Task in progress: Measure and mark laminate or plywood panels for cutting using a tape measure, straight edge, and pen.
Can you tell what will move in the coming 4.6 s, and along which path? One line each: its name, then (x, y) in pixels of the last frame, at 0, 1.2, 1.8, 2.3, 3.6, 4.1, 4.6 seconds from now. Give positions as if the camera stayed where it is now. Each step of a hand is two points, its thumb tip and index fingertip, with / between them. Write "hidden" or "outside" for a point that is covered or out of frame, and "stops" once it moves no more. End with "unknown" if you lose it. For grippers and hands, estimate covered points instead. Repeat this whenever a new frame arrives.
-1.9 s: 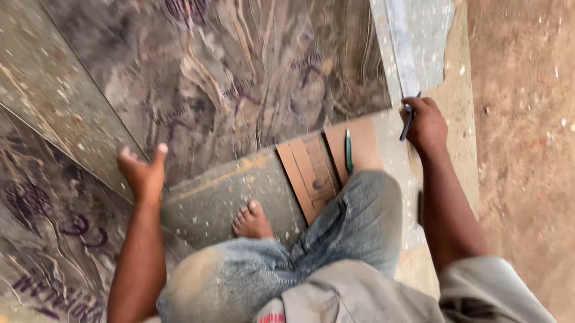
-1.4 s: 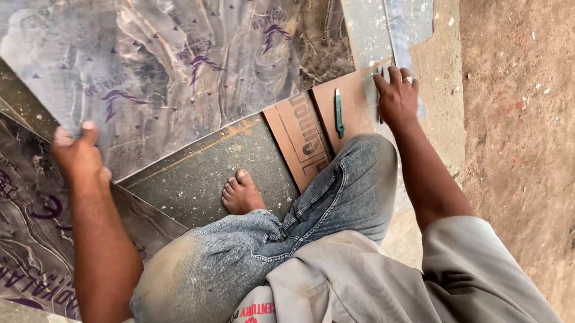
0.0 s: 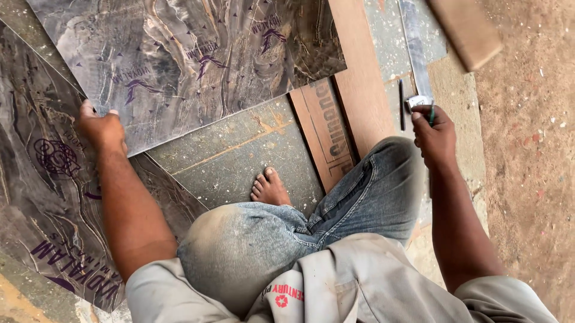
marble-patterned laminate panel: (184, 54) (196, 43) stops
green laminate cutter: (432, 116) (332, 97) (331, 97) (332, 97) (331, 99) (339, 100) (337, 104)
wooden straight edge: (464, 31) (322, 45) (323, 44) (319, 38) (313, 41) (318, 41) (323, 41)
left hand: (114, 114)/(87, 101) (287, 62)/(264, 41) (285, 65)/(264, 38) (284, 66)/(262, 40) (288, 66)/(261, 42) (311, 40)/(278, 45) (306, 45)/(291, 42)
right hand: (412, 114)/(411, 113) (322, 114)/(326, 96) (323, 112)/(323, 94) (323, 112)/(323, 95) (320, 115)/(323, 99) (322, 118)/(325, 97) (319, 125)/(321, 100)

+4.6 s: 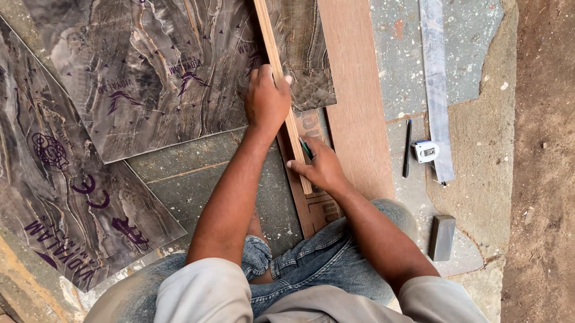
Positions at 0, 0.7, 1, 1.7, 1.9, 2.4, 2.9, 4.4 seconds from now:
green laminate cutter: (307, 149) (304, 145) (304, 142) (309, 136) (309, 137) (309, 136) (323, 124) hidden
wooden straight edge: (281, 90) (273, 101) (276, 103) (281, 102) (280, 101) (280, 95) (284, 98) (259, 23)
left hand: (287, 79)/(272, 74) (266, 81)/(247, 59) (271, 81)/(248, 58) (278, 83)/(251, 58) (277, 83)/(251, 58) (280, 83)/(251, 60) (284, 83)/(263, 23) (287, 89)/(267, 25)
right hand: (288, 166)/(299, 137) (298, 161)/(302, 134) (296, 156)/(303, 127) (302, 150)/(305, 126) (302, 150)/(305, 127) (301, 149)/(306, 127) (316, 137)/(323, 122) outside

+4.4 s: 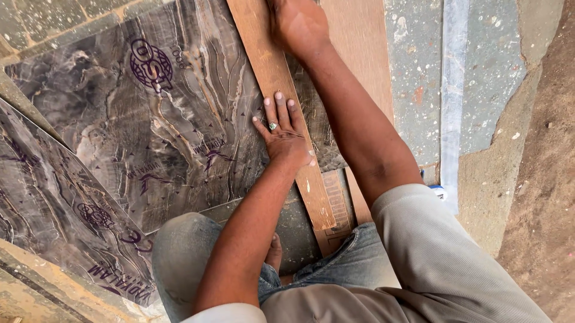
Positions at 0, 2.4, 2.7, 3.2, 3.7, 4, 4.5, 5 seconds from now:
wooden straight edge: (280, 99) (282, 110) (285, 123) (297, 133) (288, 120) (288, 119) (289, 123) (303, 169)
narrow marble-patterned laminate offcut: hidden hidden hidden hidden (320, 103) (319, 107) (406, 98) hidden
left hand: (312, 164)/(289, 100) (310, 165)/(286, 99) (308, 160)/(284, 96) (312, 157)/(285, 92) (311, 160)/(285, 93) (310, 160)/(287, 95) (312, 161)/(286, 95) (285, 171)/(274, 140)

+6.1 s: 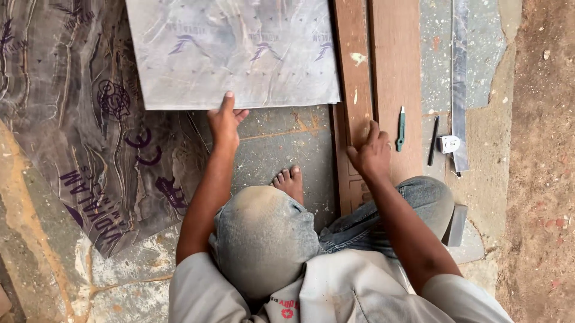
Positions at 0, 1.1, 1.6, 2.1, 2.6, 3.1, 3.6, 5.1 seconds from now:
marble-patterned laminate panel: (235, 45) (272, 53) (324, 66) (307, 67) (336, 74) stops
white and blue tape measure with green tape: (448, 144) (448, 144) (448, 144) (448, 132) (461, 125) (380, 125) (352, 128) (428, 98)
left hand: (230, 95)/(236, 99) (295, 188)/(297, 193) (240, 120)/(223, 114) (254, 126)/(248, 117) (238, 88)/(268, 86) (226, 96)/(288, 86) (221, 120)/(290, 98) (255, 121)/(253, 122)
right hand: (351, 149)/(376, 119) (327, 104)/(332, 98) (394, 113)/(402, 97) (444, 133)/(450, 123) (446, 129)/(464, 123) (374, 122)/(385, 114) (341, 136)/(353, 122) (426, 102)/(423, 94)

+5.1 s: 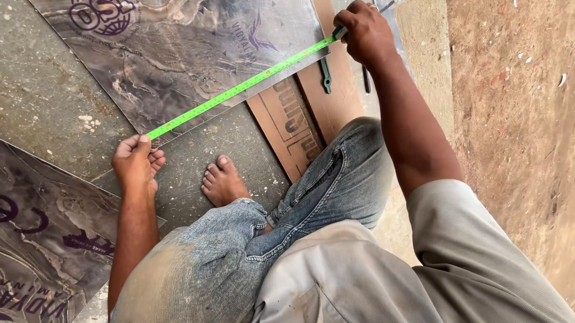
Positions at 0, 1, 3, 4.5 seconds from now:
white and blue tape measure with green tape: (342, 31) (335, 24) (336, 26) (336, 16)
black pen with blue tip: (367, 79) (367, 79) (309, 53) (318, 39)
right hand: (344, 34)/(337, 24) (340, 39)/(334, 19) (290, 64)/(285, 61) (325, 50)/(322, 52)

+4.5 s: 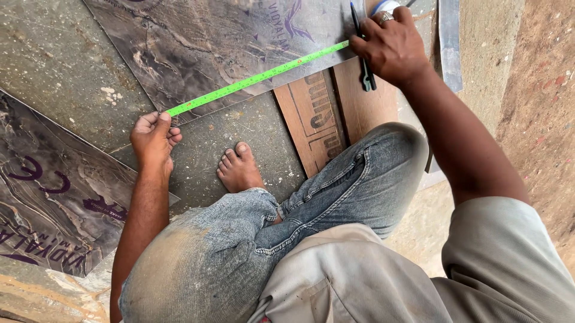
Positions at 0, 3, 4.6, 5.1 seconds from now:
white and blue tape measure with green tape: (385, 13) outside outside outside
black pen with blue tip: (358, 36) outside hidden hidden
left hand: (166, 113)/(164, 113) outside outside outside
right hand: (365, 45)/(361, 46) outside unknown

